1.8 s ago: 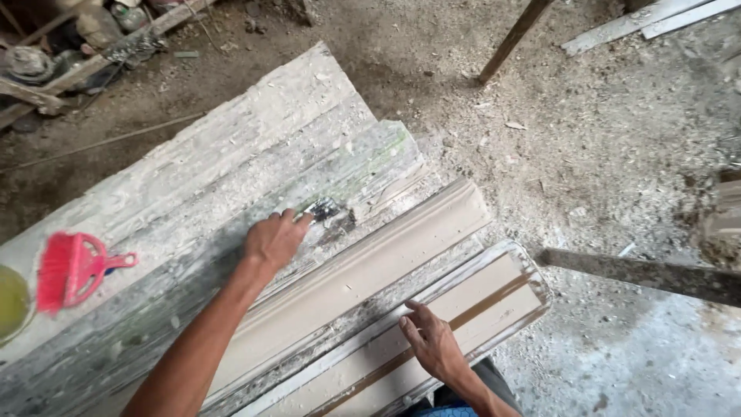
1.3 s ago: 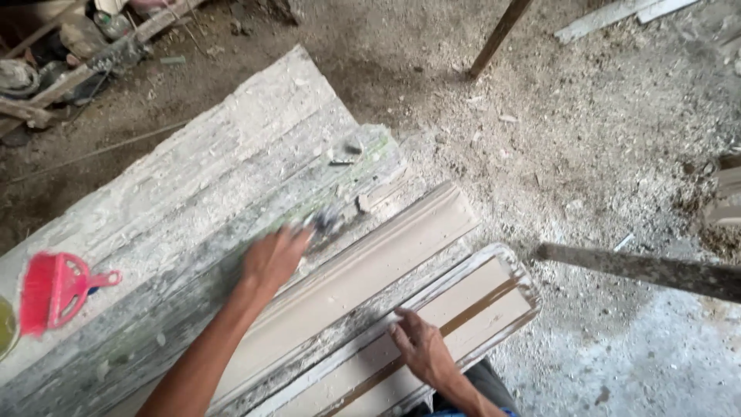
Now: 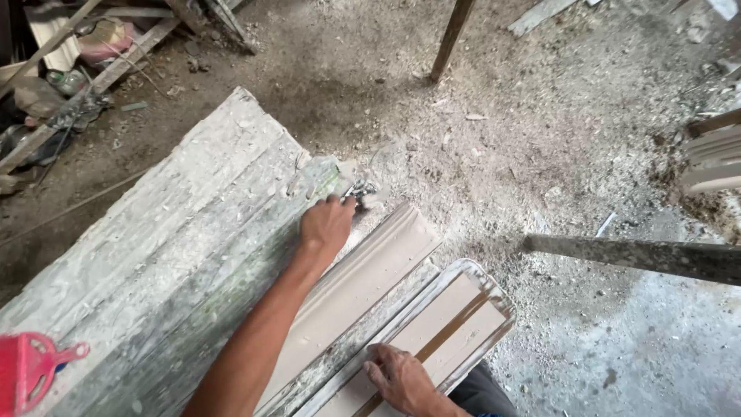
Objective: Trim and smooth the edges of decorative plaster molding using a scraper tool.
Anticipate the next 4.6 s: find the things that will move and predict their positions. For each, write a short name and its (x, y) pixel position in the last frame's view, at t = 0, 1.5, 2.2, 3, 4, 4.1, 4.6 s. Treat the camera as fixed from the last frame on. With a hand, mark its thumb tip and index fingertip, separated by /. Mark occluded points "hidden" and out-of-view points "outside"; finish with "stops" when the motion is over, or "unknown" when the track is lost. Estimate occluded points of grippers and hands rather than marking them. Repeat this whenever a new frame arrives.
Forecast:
metal scraper: (354, 195) (224, 365) (234, 400) (248, 390) (392, 323) (416, 305) (375, 283)
left hand: (336, 218)/(340, 207) (237, 399)/(223, 388) outside outside/(245, 412) (388, 369)/(378, 357) (410, 372)/(400, 357) (299, 331)/(269, 305)
right hand: (368, 363)/(371, 353) (338, 179)/(357, 147) (274, 305)/(254, 291) (412, 216)/(423, 219) (391, 328)/(392, 308) (405, 319)/(405, 304) (366, 296)/(379, 285)

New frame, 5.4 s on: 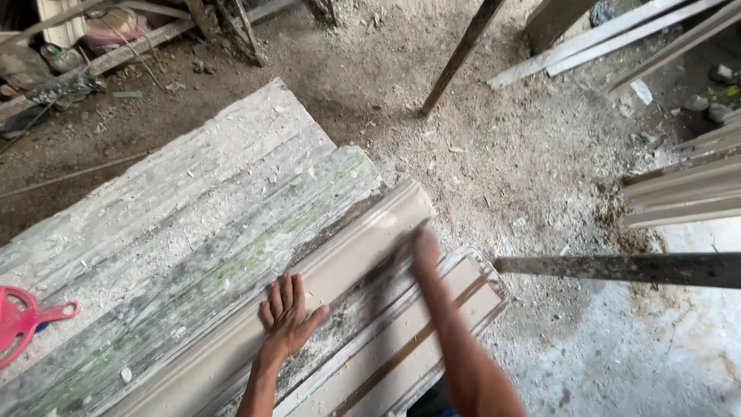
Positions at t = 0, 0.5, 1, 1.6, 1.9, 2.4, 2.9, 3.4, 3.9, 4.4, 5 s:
metal scraper: (421, 229) (475, 228) (484, 223) (456, 211) (454, 207) (443, 198) (453, 200) (442, 186) (413, 204) (493, 162) (470, 158)
left hand: (327, 309)/(295, 277) (422, 211)/(394, 189) (432, 188)/(414, 172) (429, 190)/(415, 177) (428, 189)/(416, 178) (428, 188)/(418, 175) (429, 194)/(420, 181) (428, 199)/(417, 185) (336, 251)/(306, 253) (329, 249)/(303, 247) (344, 253)/(319, 257)
right hand: (426, 222)/(417, 230) (484, 226)/(471, 225) (488, 221)/(472, 226) (465, 203)/(449, 214) (467, 195)/(455, 209) (453, 201)/(444, 206) (460, 190)/(450, 204) (454, 186)/(441, 195) (427, 203)/(426, 207) (474, 174)/(470, 166) (492, 159)/(486, 159)

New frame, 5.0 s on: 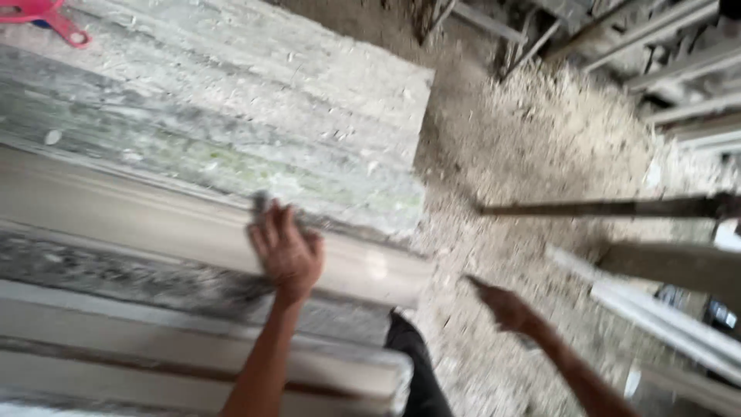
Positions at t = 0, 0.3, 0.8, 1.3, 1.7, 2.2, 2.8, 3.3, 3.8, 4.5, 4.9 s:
metal scraper: (476, 284) (446, 275) (446, 279) (438, 275) (294, 244) (335, 252) (310, 246) (321, 249) (473, 266) (300, 221) (219, 156)
left hand: (308, 233)/(288, 212) (281, 253)/(236, 257) (298, 270)/(241, 275) (303, 273)/(248, 274) (306, 275)/(251, 280) (308, 276)/(254, 282) (311, 277)/(256, 282) (311, 276)/(257, 281) (306, 277)/(254, 279) (286, 270)/(240, 267) (109, 199)/(44, 190)
right hand: (490, 306)/(485, 298) (454, 277)/(440, 264) (447, 285)/(426, 271) (447, 286)/(433, 273) (310, 253)/(302, 238) (345, 258)/(333, 246) (325, 254)/(313, 242) (331, 261)/(317, 249) (481, 272)/(472, 264) (303, 227)/(301, 219) (231, 170)/(251, 174)

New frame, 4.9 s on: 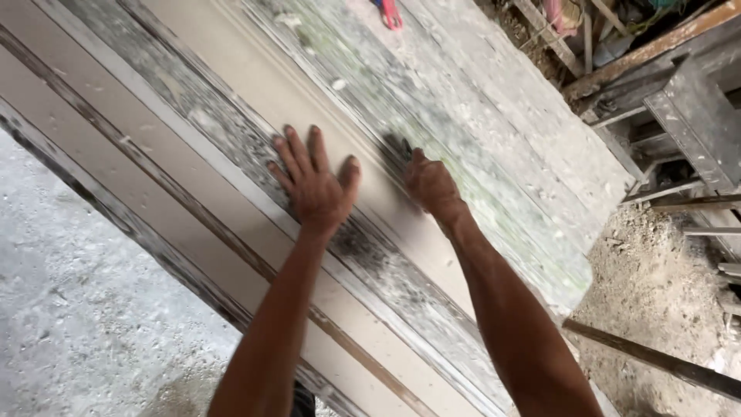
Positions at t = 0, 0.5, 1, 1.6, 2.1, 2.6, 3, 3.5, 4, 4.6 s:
metal scraper: (406, 151) (470, 220) (338, 100) (320, 79) outside outside (263, 1) (226, 105) (268, 113) (317, 48)
left hand: (350, 151)/(305, 120) (339, 153)/(298, 120) (333, 147)/(288, 111) outside outside outside outside outside outside/(500, 2) outside
right hand: (412, 166)/(420, 177) (488, 236)/(475, 229) (347, 111)/(342, 104) (317, 82)/(320, 79) outside outside (248, 1)/(272, 5) (215, 112)/(242, 113) (248, 114)/(277, 123) (311, 54)/(322, 51)

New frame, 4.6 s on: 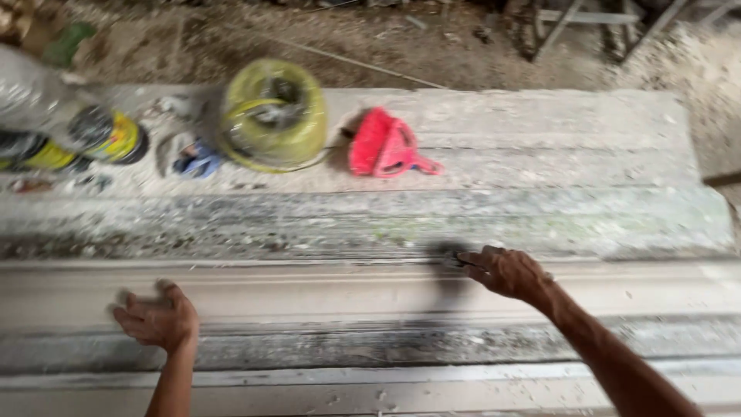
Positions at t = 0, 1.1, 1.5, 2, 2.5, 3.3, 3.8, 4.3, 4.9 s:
metal scraper: (459, 261) (142, 274) outside outside outside outside outside outside outside
left hand: (173, 280)/(135, 289) (91, 311)/(53, 324) outside outside outside outside outside outside outside
right hand: (466, 273)/(458, 256) (137, 280)/(151, 266) outside outside outside outside outside outside outside

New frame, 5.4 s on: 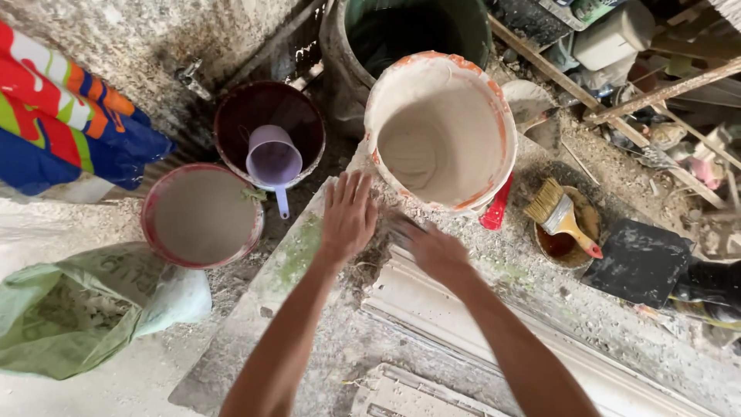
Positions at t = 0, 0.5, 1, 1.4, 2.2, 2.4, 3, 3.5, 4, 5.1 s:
metal scraper: (401, 228) (389, 221) (421, 239) (429, 268) (441, 415) (438, 405) outside outside (380, 384) (331, 338)
left hand: (374, 201)/(365, 179) (367, 200)/(370, 181) (366, 201)/(369, 181) (378, 225)/(380, 195) (336, 366)/(346, 324) (357, 376)/(366, 332) (361, 369)/(364, 358) (124, 390)/(119, 375) (235, 354)/(238, 357) (258, 290)/(272, 296)
right hand: (416, 243)/(412, 228) (398, 238)/(398, 226) (426, 254)/(428, 239) (434, 291)/(439, 262) outside/(452, 415) outside/(449, 407) outside/(460, 413) outside (392, 409)/(391, 382) (346, 359)/(335, 342)

